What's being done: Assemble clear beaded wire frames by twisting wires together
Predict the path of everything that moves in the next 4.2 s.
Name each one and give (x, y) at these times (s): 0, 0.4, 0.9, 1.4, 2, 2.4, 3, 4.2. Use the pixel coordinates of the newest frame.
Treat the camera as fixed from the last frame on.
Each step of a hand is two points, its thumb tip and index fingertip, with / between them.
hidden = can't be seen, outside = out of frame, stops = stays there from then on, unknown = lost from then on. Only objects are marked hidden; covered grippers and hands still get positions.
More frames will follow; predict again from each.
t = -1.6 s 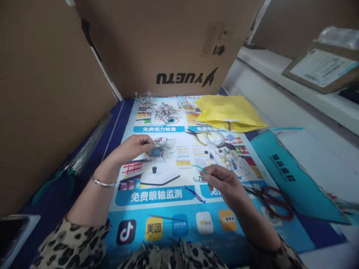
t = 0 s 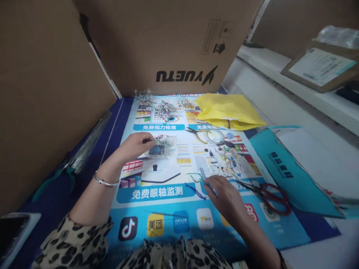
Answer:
blue wire piece: (196, 191) (196, 191) (190, 188) (196, 206) stops
purple wire piece: (198, 194) (198, 194) (196, 201) (195, 209) (196, 206) stops
left hand: (155, 143)/(153, 147) (157, 144)/(154, 147) (156, 144)/(154, 148) (156, 144)/(155, 149) (162, 143)/(161, 147) (165, 142)/(165, 146) (162, 144)/(170, 147) (160, 144)/(162, 147)
right hand: (206, 185)/(203, 185) (205, 186)/(203, 185) (199, 183)/(193, 184) (201, 191)/(201, 195) (183, 154)/(179, 156) (174, 144)/(172, 145) stops

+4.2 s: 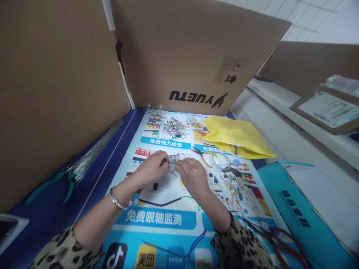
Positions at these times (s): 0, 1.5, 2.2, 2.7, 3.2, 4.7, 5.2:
clear beaded wire frame: (173, 164) (173, 176) (173, 177) (171, 179) (170, 179) (177, 168) (177, 171)
left hand: (166, 163)/(167, 166) (175, 166)/(176, 167) (172, 168)/(171, 171) (174, 167)/(168, 166) (173, 168)/(169, 169) (171, 162)/(171, 165) (172, 165)/(169, 170)
right hand: (178, 164)/(175, 164) (181, 164)/(181, 161) (181, 164)/(175, 160) (178, 168)/(177, 171) (175, 172)/(176, 174) (188, 171)/(186, 171) (190, 167)/(188, 168)

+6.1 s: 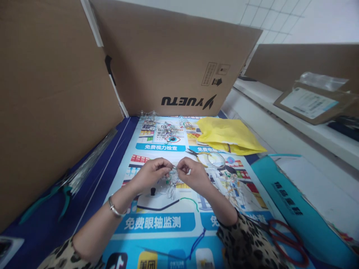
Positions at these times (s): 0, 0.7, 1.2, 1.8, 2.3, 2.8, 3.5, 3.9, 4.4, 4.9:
clear beaded wire frame: (170, 182) (171, 183) (169, 185) (168, 183) (168, 185) (173, 170) (170, 177) (169, 179) (165, 182) (165, 182)
left hand: (170, 169)/(172, 170) (166, 172)/(170, 177) (165, 173)/(169, 177) (167, 170)/(167, 169) (166, 170)/(168, 172) (164, 167)/(164, 169) (167, 166)/(165, 167) (168, 171)/(167, 170) (152, 171)/(160, 168) (158, 190)/(158, 190)
right hand: (181, 171)/(179, 171) (177, 170)/(173, 167) (176, 170)/(173, 173) (175, 170)/(173, 173) (175, 170)/(171, 170) (184, 169)/(180, 172) (187, 166)/(184, 169) (198, 204)/(197, 206) (195, 203)/(195, 203) (203, 237)/(203, 240)

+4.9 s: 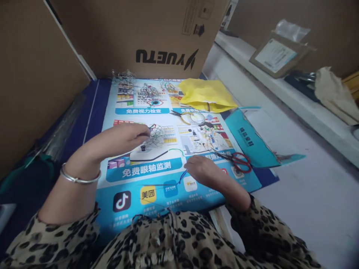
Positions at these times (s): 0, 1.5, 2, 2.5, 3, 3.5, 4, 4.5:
blue wire piece: (183, 176) (177, 155) (175, 154) (178, 168) (177, 163) (175, 163) hidden hidden
purple wire piece: (181, 179) (176, 153) (173, 151) (178, 170) (175, 159) (171, 158) (169, 162) (166, 166)
left hand: (147, 137)/(147, 140) (179, 157)/(178, 154) (176, 155)/(172, 160) (170, 164)/(173, 165) (179, 169)/(182, 168) (172, 169)/(169, 171) (162, 159)/(162, 169) (148, 148)/(148, 143)
right hand: (188, 168)/(188, 171) (181, 160)/(184, 162) (179, 160)/(182, 162) (207, 144)/(208, 147) (184, 170)/(187, 172) (178, 168)/(171, 159) (165, 161)/(158, 156) (162, 153)/(158, 153)

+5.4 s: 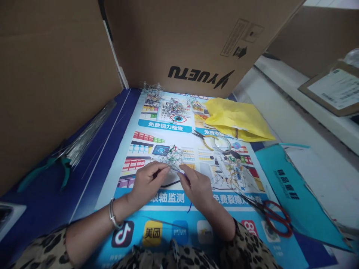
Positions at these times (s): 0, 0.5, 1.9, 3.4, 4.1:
blue wire piece: hidden (199, 169) (204, 169) (208, 171) (212, 180)
left hand: (167, 169)/(169, 171) (167, 169)/(171, 168) (189, 180)/(184, 172) (184, 190)/(186, 176) (178, 172)/(168, 168)
right hand: (181, 174)/(180, 167) (198, 168)/(192, 163) (202, 170)/(200, 167) (203, 170)/(200, 169) (197, 176)/(195, 177)

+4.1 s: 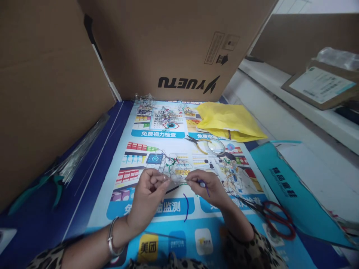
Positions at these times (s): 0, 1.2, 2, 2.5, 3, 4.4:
blue wire piece: (203, 185) (201, 179) (193, 180) (187, 181) (180, 170) (170, 180)
left hand: (169, 180)/(159, 176) (168, 178)/(168, 177) (164, 173)/(163, 174) (164, 172)/(160, 168) (166, 173)/(159, 167) (167, 183)/(172, 175)
right hand: (189, 182)/(187, 183) (193, 183)/(190, 176) (203, 184)/(195, 185) (197, 178)/(192, 175) (184, 173)/(184, 174) (172, 183)/(170, 187)

